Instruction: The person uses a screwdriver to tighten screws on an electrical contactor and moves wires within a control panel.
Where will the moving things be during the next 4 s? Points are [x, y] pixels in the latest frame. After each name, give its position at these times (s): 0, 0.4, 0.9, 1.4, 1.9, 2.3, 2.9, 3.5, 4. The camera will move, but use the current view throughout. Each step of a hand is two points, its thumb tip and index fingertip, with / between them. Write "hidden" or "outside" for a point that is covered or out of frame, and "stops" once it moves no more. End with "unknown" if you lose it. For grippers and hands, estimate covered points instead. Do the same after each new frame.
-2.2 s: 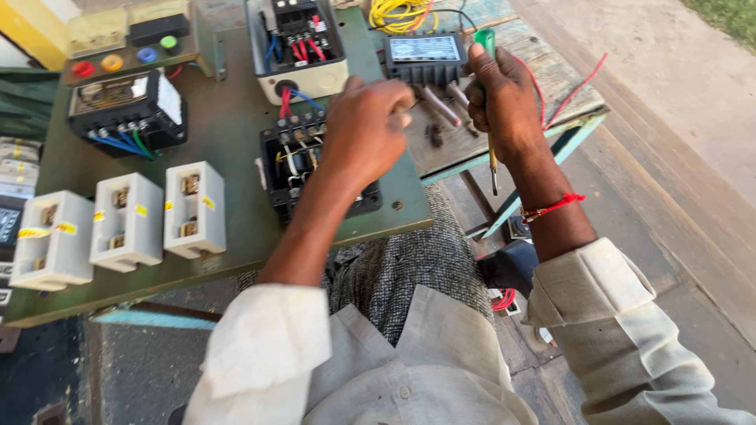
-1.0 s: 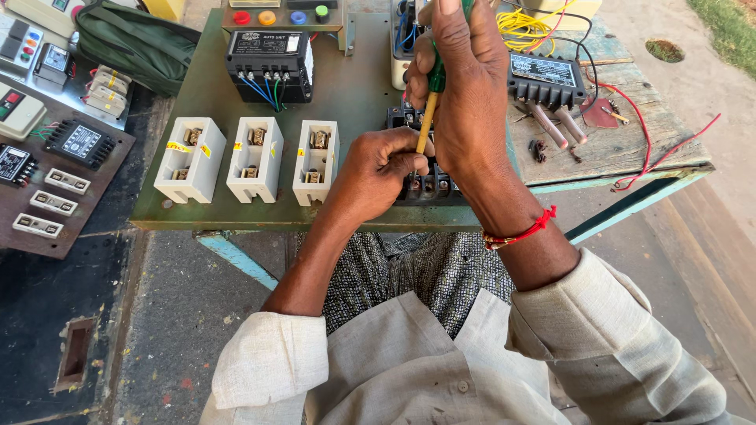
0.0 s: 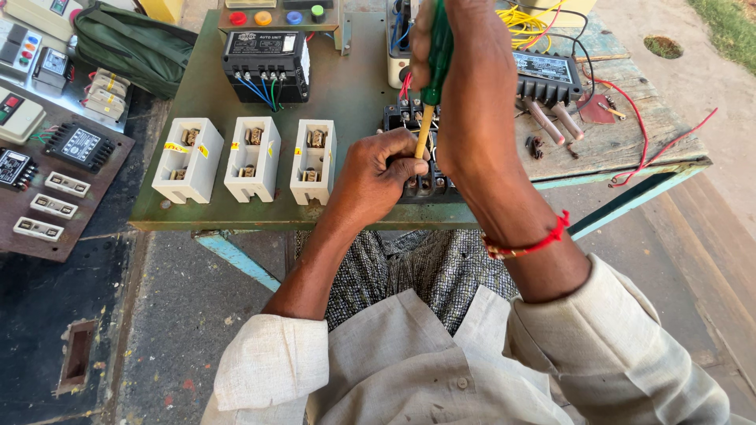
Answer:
left hand: [426, 163]/[421, 159] [429, 167]/[421, 161] [432, 145]/[415, 149] [431, 139]/[411, 144] [436, 139]/[431, 139] [435, 143]/[432, 147] [433, 152]/[440, 142] [437, 167]/[425, 139] [406, 196]/[407, 174]
right hand: outside/[430, 32] outside/[421, 52] outside/[411, 36] outside/[424, 21] outside/[422, 32] outside/[409, 34] outside/[418, 59] [415, 128]/[430, 121] [414, 137]/[418, 119]

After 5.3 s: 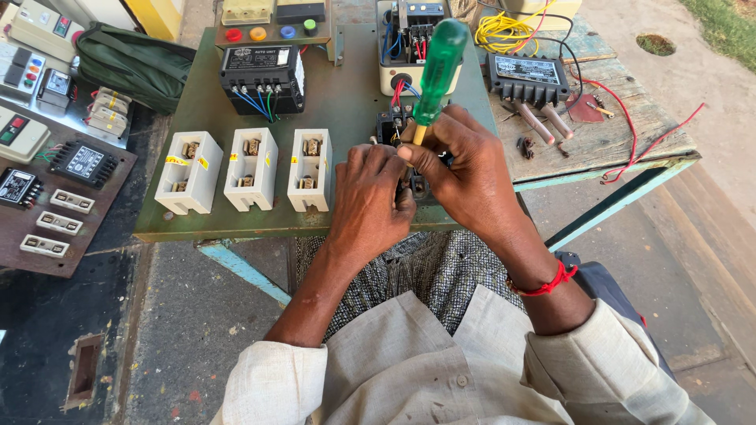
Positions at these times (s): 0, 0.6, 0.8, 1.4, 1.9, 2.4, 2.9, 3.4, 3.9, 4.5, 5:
green-handled screwdriver: [424, 118] [426, 118] [433, 112] [433, 117] [423, 122] [428, 115] [547, 62] [657, 98] [613, 124] [577, 95] [450, 92]
left hand: [402, 197]/[402, 166] [402, 197]/[402, 176] [403, 197]/[403, 174] [404, 198]/[404, 172] [404, 197]/[403, 175] [401, 200]/[404, 181] [405, 157]/[405, 148] [545, 150]/[551, 140] [543, 144]/[551, 122] [502, 136]/[499, 129] [444, 169]/[444, 156]
right hand: [403, 151]/[410, 136] [412, 151]/[407, 115] [416, 142]/[411, 111] [411, 151]/[414, 135] [401, 153]/[411, 134] [414, 148]/[403, 121] [511, 87]/[510, 68] [649, 107]/[635, 111] [609, 134]/[602, 136] [570, 112]/[560, 108] [431, 116]/[450, 121]

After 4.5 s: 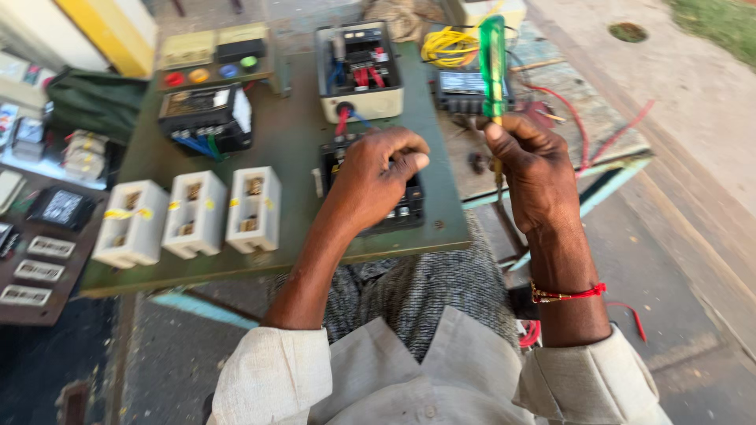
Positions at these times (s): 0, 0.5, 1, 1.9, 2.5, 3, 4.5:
green-handled screwdriver: [495, 113] [350, 130] [357, 136] [343, 160] [339, 163] [344, 170] [347, 169]
left hand: [425, 162]/[422, 154] [369, 201]/[369, 188] [369, 202]/[375, 189] [374, 197]/[376, 200] [375, 194]/[359, 196] [376, 194]/[380, 196] [378, 191]/[378, 191]
right hand: [490, 132]/[482, 127] [335, 155]/[357, 158] [337, 161]/[372, 161] [342, 69]/[330, 85] [339, 14]/[316, 83] [350, 31]/[322, 109] [340, 34]/[338, 112]

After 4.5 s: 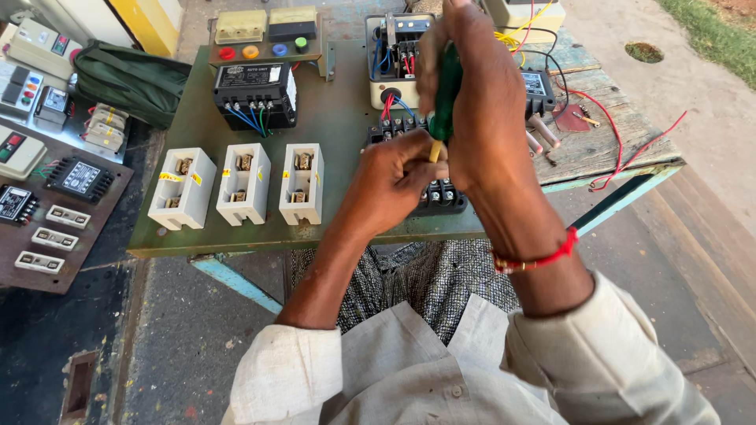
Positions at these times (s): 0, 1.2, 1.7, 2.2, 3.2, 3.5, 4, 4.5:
green-handled screwdriver: [439, 133] [441, 133] [439, 129] [453, 125] [440, 140] [441, 129] [442, 147] [646, 106]
left hand: [438, 168]/[438, 168] [439, 169]/[436, 166] [430, 195]/[426, 163] [422, 205]/[422, 180] [422, 200]/[418, 176] [423, 200]/[419, 176] [416, 204]/[417, 182] [467, 160]/[466, 144]
right hand: [466, 2]/[437, 80] outside/[434, 73] outside/[427, 72] outside/[464, 62] [485, 8]/[436, 105] [480, 5]/[440, 84] [472, 12]/[446, 103] outside/[736, 79]

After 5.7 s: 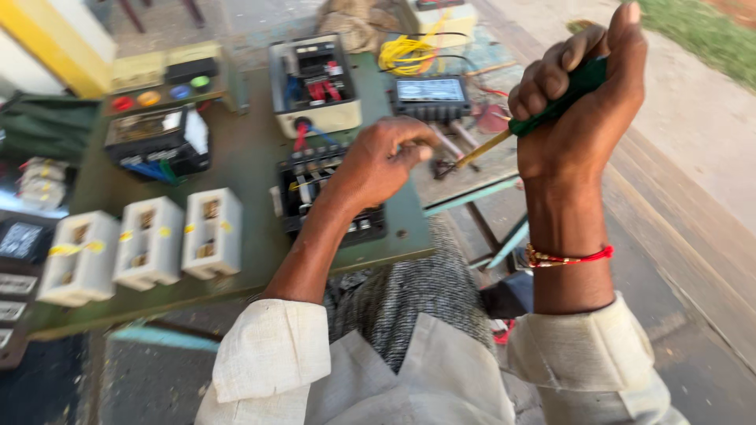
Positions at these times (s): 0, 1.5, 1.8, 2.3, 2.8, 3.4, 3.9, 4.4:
green-handled screwdriver: [520, 125] [288, 166] [281, 169] [282, 172] [295, 164] [285, 168] [291, 171] [295, 172]
left hand: [430, 157]/[437, 144] [335, 201]/[343, 198] [336, 202]/[344, 198] [334, 202]/[345, 197] [330, 201]/[340, 198] [328, 196]/[339, 194] [334, 193]/[340, 196] [343, 186]/[342, 189]
right hand: [644, 28]/[577, 82] [259, 43]/[268, 90] [253, 49]/[259, 92] [249, 49]/[263, 102] [260, 41]/[292, 93] [264, 36]/[257, 96] [293, 44]/[268, 107] [275, 29]/[271, 90]

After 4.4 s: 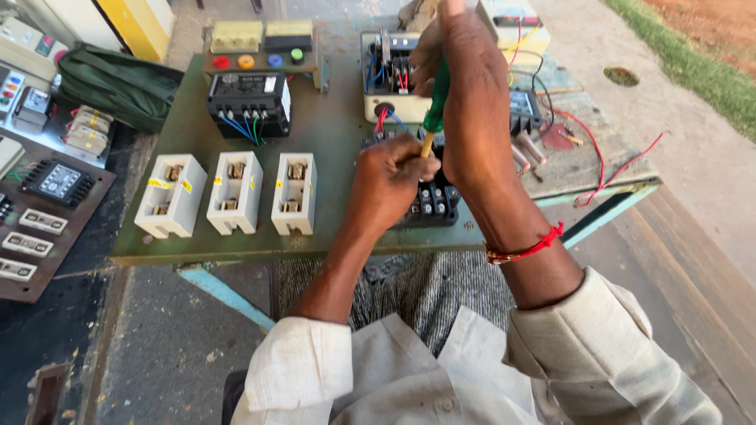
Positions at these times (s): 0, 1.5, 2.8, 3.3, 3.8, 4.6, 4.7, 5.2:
green-handled screwdriver: [432, 128] [426, 128] [441, 133] [457, 133] [445, 187] [494, 218] [492, 220] [481, 225]
left hand: [432, 160]/[429, 163] [421, 165]/[427, 166] [398, 196]/[409, 188] [401, 198]/[407, 194] [403, 196]/[411, 188] [403, 194]/[410, 189] [405, 193]/[410, 190] [411, 191]/[409, 185]
right hand: outside/[430, 54] [461, 4]/[416, 60] [492, 4]/[429, 56] outside/[451, 76] [427, 195]/[427, 185] [429, 230]/[418, 208] [426, 233]/[416, 209] [423, 240]/[414, 209]

